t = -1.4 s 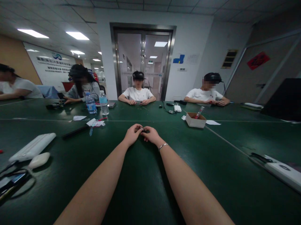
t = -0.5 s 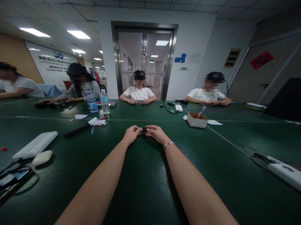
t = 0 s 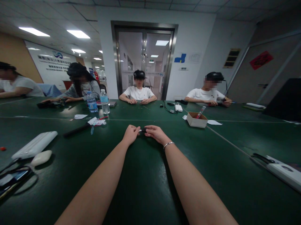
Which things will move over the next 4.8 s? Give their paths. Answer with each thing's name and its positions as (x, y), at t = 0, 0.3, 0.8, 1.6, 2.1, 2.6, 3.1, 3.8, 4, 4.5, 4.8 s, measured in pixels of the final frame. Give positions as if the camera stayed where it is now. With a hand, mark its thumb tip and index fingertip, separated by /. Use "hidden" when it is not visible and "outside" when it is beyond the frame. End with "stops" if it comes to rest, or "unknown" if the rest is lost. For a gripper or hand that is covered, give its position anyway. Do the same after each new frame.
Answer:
left hand: (139, 127)/(139, 134) (139, 126)/(138, 136) (139, 126)/(138, 135) (141, 130)/(140, 129) (142, 132)/(142, 131) (142, 131)/(142, 133) (141, 128)/(141, 136) (143, 131)/(142, 132) (143, 133)/(142, 131) (141, 127)/(139, 136) (139, 125)/(139, 134)

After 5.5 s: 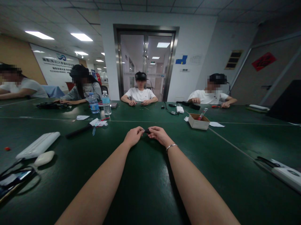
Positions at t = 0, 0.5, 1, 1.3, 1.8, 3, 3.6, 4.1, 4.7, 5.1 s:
left hand: (144, 131)/(144, 132) (143, 130)/(142, 136) (143, 129)/(141, 137) (143, 130)/(142, 136) (143, 130)/(143, 129) stops

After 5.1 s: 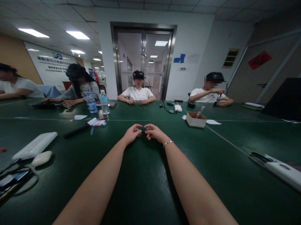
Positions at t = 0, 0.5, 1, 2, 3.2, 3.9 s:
right hand: (144, 129)/(145, 127) (145, 131)/(146, 125) (147, 124)/(145, 129) (145, 133)/(146, 125) (145, 131)/(145, 128) (146, 135)/(144, 131)

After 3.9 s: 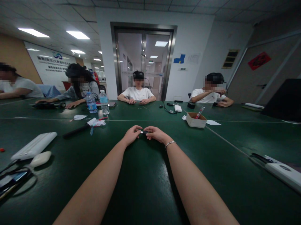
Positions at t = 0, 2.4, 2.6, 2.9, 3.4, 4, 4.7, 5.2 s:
small black USB drive: (144, 132) (131, 135) (139, 131) (139, 132) (141, 129) stops
left hand: (141, 131)/(142, 129) (137, 139)/(135, 138) (143, 134)/(141, 134) (144, 133)/(142, 134) (145, 131)/(143, 130) (143, 129)/(142, 128) (141, 128)/(141, 129) (141, 128)/(140, 130)

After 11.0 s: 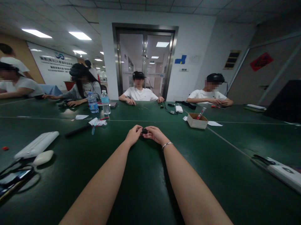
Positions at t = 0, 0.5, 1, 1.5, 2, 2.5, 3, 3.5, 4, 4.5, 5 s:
right hand: (146, 128)/(145, 129) (145, 128)/(145, 128) (144, 130)/(145, 129) (145, 129)/(147, 134) (145, 129)/(147, 134) (144, 130)/(146, 132) (144, 132)/(147, 132) (145, 130)/(146, 132) (145, 129)/(146, 134) stops

